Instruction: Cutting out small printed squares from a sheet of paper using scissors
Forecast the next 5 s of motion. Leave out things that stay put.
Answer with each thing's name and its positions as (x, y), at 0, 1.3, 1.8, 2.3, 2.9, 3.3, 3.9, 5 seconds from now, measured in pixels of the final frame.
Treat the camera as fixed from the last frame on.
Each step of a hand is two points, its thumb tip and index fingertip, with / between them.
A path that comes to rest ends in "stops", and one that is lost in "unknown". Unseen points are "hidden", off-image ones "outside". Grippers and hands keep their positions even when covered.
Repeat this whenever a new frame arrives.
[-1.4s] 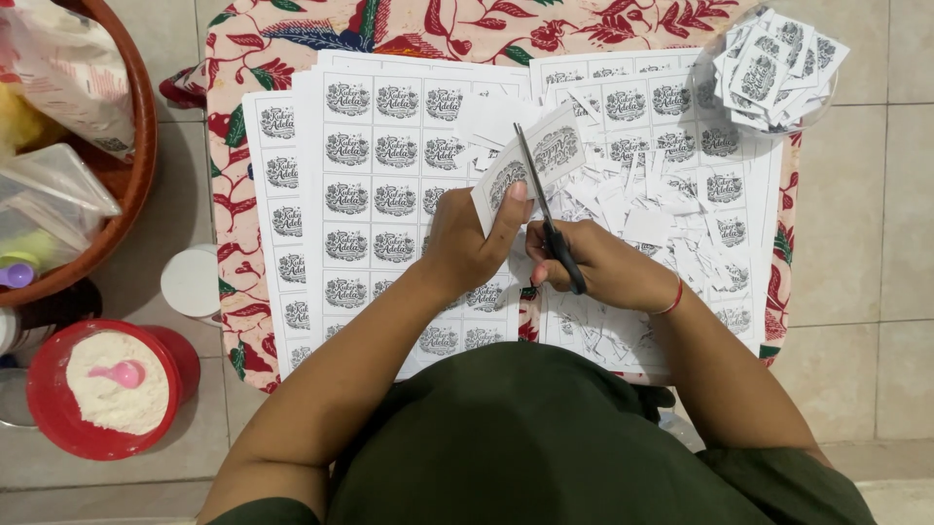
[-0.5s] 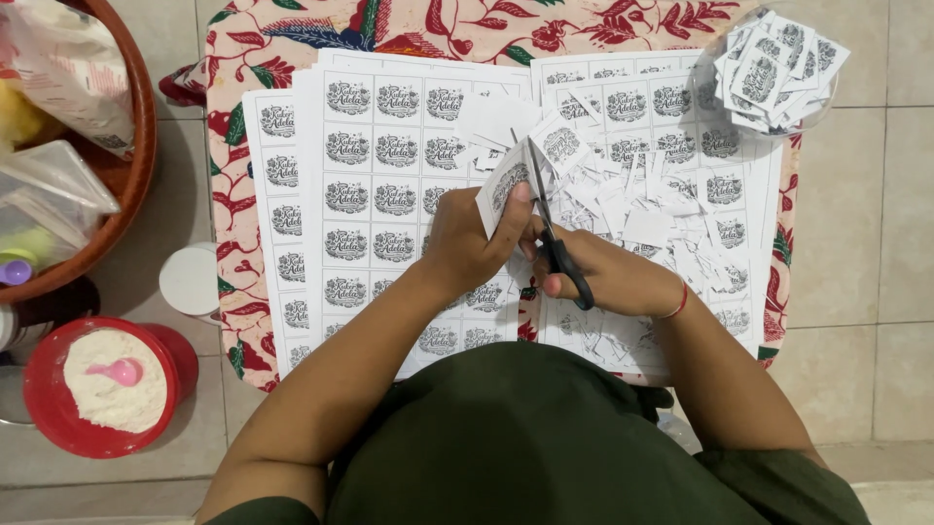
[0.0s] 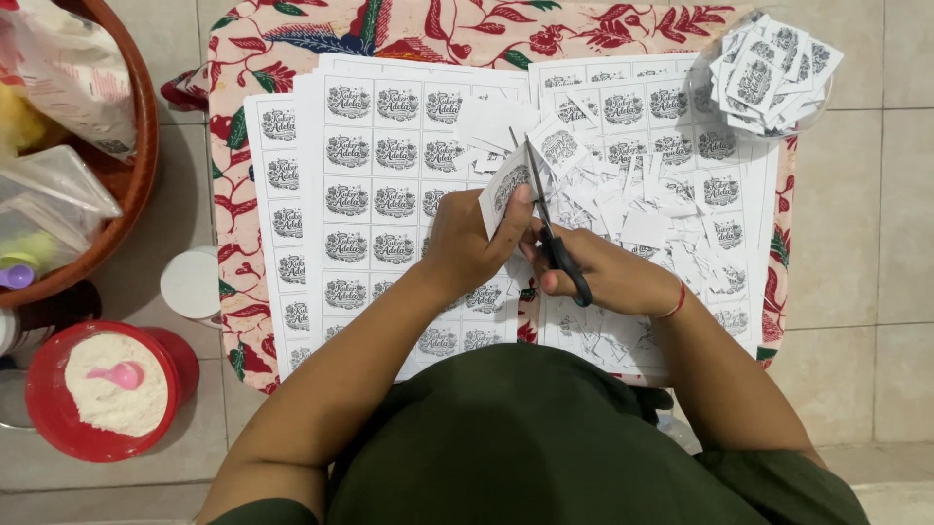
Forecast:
black-handled scissors: (547, 229) (545, 225) (545, 223) (545, 224) (635, 180) (621, 193) (555, 232) (550, 232)
small printed paper square: (508, 187) (500, 184) (500, 181) (502, 182) (522, 201) (535, 202) (506, 182) (510, 183)
left hand: (535, 190)/(511, 240) (518, 178)/(527, 230) (516, 180)/(523, 232) (517, 180)/(521, 232) (540, 210)/(522, 247) (534, 210)/(505, 242) (511, 190)/(480, 231) (518, 193)/(486, 229)
right hand: (534, 282)/(525, 266) (529, 278)/(517, 254) (529, 279)/(528, 265) (522, 280)/(538, 277) (571, 209)/(572, 172) (554, 216)/(558, 212) (539, 276)/(523, 235) (534, 288)/(524, 264)

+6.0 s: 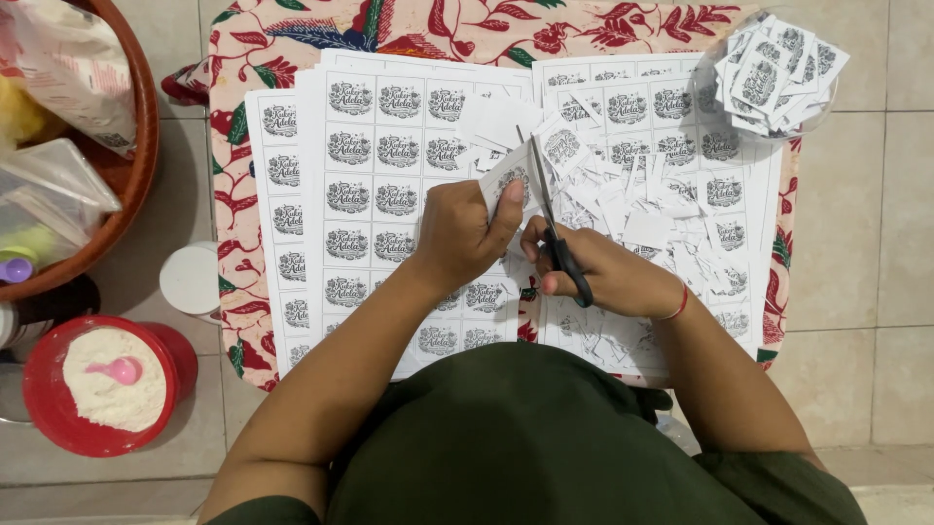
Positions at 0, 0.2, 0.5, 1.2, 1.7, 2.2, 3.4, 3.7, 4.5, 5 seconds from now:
black-handled scissors: (552, 229) (551, 229) (551, 228) (551, 226) (646, 187) (632, 188) (551, 230) stops
small printed paper square: (511, 182) (509, 182) (507, 182) (505, 179) (539, 207) (534, 215) (517, 187) stops
left hand: (521, 192)/(490, 231) (519, 192)/(491, 229) (518, 186)/(495, 226) (515, 182)/(494, 234) (543, 205)/(513, 247) (530, 189)/(511, 224) (504, 178)/(486, 224) (508, 178)/(490, 222) stops
right hand: (531, 285)/(528, 264) (530, 284)/(530, 264) (529, 285)/(532, 265) (522, 279)/(539, 276) (574, 221)/(576, 168) (556, 213)/(562, 218) (533, 286)/(530, 263) stops

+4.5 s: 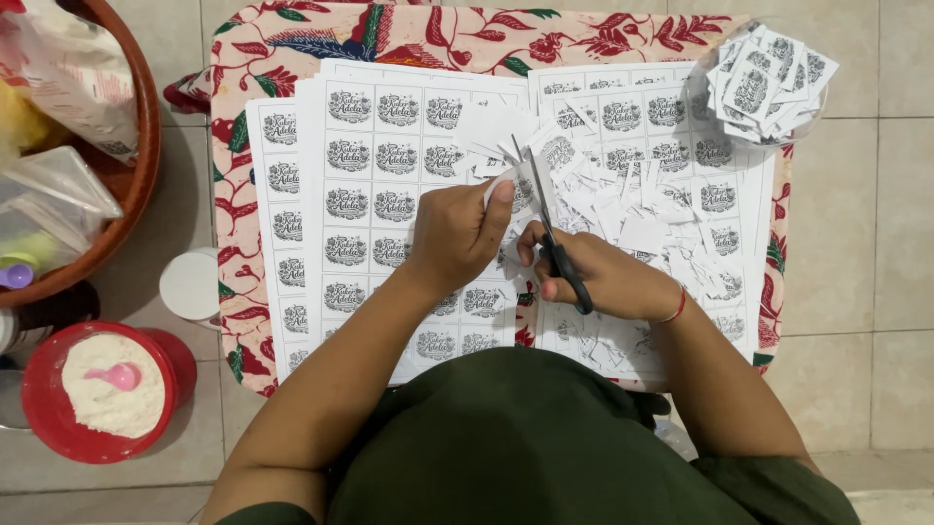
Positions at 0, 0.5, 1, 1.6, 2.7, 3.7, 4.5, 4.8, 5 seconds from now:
black-handled scissors: (549, 233) (548, 232) (550, 231) (549, 230) (825, 130) (562, 140) (603, 157) (555, 226) (610, 170)
small printed paper square: (515, 191) (515, 191) (513, 190) (513, 191) (762, 74) (773, 69) stops
small printed paper square: (558, 152) (558, 152) (558, 152) (558, 152) (558, 152) (548, 160) (562, 199) (539, 244) (537, 229)
left hand: (506, 185)/(489, 228) (507, 188)/(492, 228) (504, 189)/(489, 227) (504, 189)/(487, 229) (537, 227)/(510, 252) (540, 229)/(522, 246) (543, 233)/(515, 259) (546, 256)/(511, 264) (535, 243)/(512, 269)
right hand: (530, 290)/(525, 264) (531, 287)/(524, 262) (527, 284)/(527, 266) (527, 285)/(535, 272) (786, 99)/(764, 127) (552, 178)/(575, 144) (594, 195)/(593, 180) (607, 225)/(588, 241) (554, 228)/(572, 180)

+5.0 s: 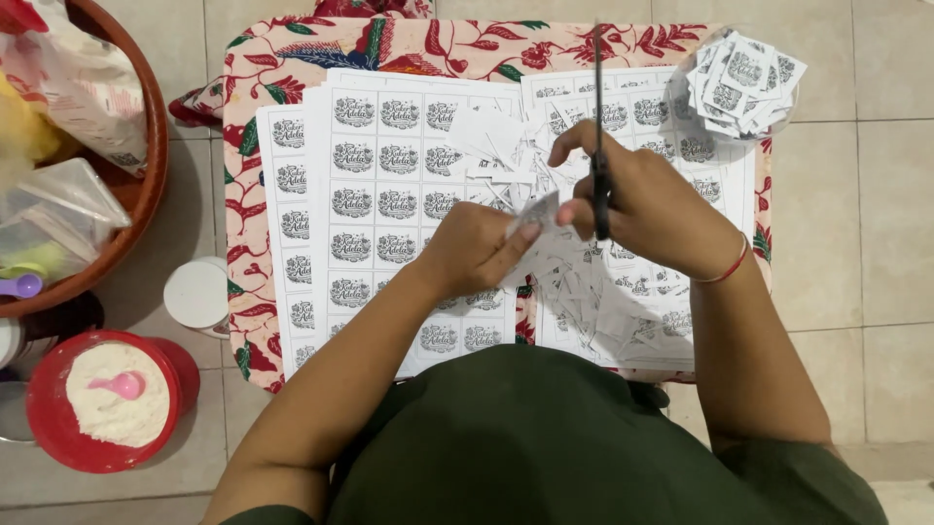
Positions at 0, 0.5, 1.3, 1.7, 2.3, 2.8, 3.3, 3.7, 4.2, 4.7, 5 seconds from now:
black-handled scissors: (600, 157) (555, 218) (546, 218) (547, 217) (547, 218) (546, 214) (544, 212) (544, 212) (543, 211) (618, 190) (583, 232)
small printed paper square: (534, 217) (499, 183) (498, 180) (499, 178) (503, 178) (502, 178) (501, 178) (500, 178) (500, 177) (537, 207) (540, 215)
left hand: (532, 231)/(511, 259) (505, 195)/(490, 244) (506, 187)/(482, 244) (508, 185)/(482, 243) (515, 189)/(483, 243) (508, 190)/(482, 245) (508, 188)/(484, 244) (509, 189)/(485, 244) (506, 191)/(482, 248) (532, 213)/(509, 254) (530, 222)/(505, 248)
right hand: (550, 215)/(565, 169) (545, 269)/(523, 247) (535, 265)/(525, 255) (534, 264)/(524, 254) (535, 265)/(525, 253) (529, 260)/(532, 257) (530, 267)/(539, 260) (526, 266)/(539, 258) (524, 257)/(540, 258) (552, 212)/(556, 173) (541, 216)/(536, 211)

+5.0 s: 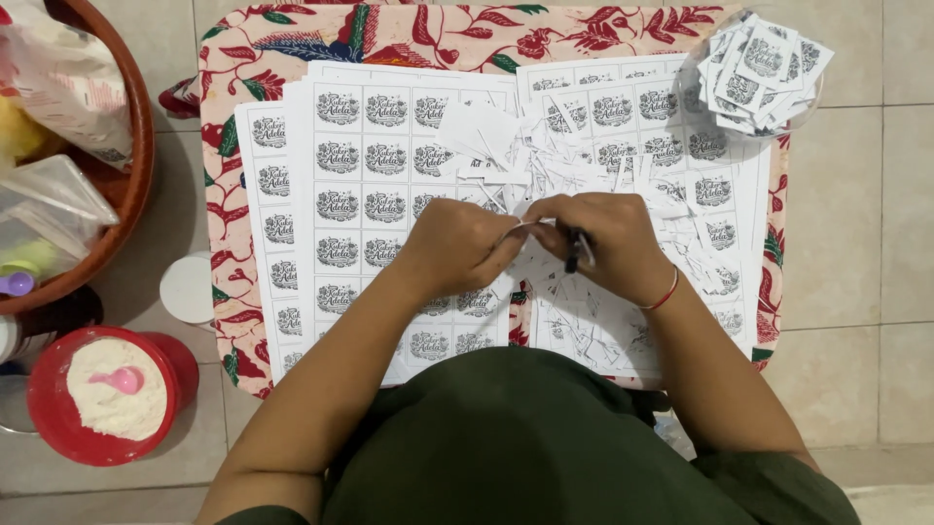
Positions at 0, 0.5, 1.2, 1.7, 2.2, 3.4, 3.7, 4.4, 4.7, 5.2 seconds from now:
black-handled scissors: (578, 242) (611, 183) (566, 202) (532, 232) (532, 230) (533, 229) (533, 228) (531, 223) stops
small printed paper square: (531, 225) (522, 211) (499, 192) (484, 183) stops
left hand: (522, 229)/(496, 255) (524, 225)/(497, 255) (486, 191)/(464, 248) (477, 187)/(458, 242) (481, 187)/(463, 242) (487, 191)/(465, 243) (487, 191)/(465, 243) (483, 188)/(471, 242) stops
right hand: (533, 225)/(528, 219) (534, 215)/(537, 220) (554, 258)/(525, 213) (517, 283)/(509, 261) (514, 278)/(514, 263) (515, 278)/(512, 264) (515, 279)/(512, 263) (512, 276)/(510, 258) (516, 278)/(513, 260) (507, 276)/(521, 270)

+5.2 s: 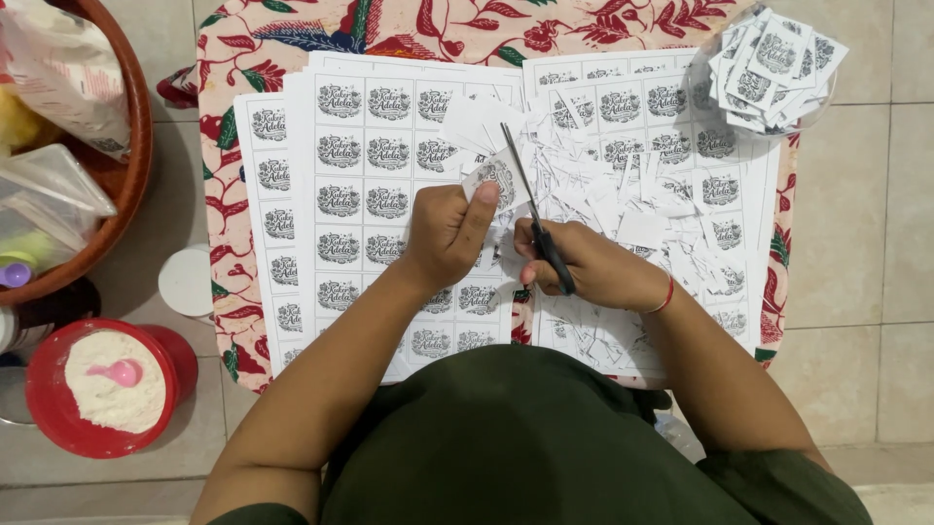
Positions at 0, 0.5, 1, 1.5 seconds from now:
black-handled scissors: (536, 217) (601, 185) (864, 107) (837, 119)
small printed paper square: (495, 181) (521, 199) (807, 53) (791, 59)
left hand: (485, 185)/(475, 242) (521, 209)/(480, 248) (520, 221)/(484, 250) (480, 191)/(458, 229)
right hand: (511, 275)/(525, 269) (534, 227)/(538, 213) (804, 71)/(801, 92) (755, 85)/(800, 59)

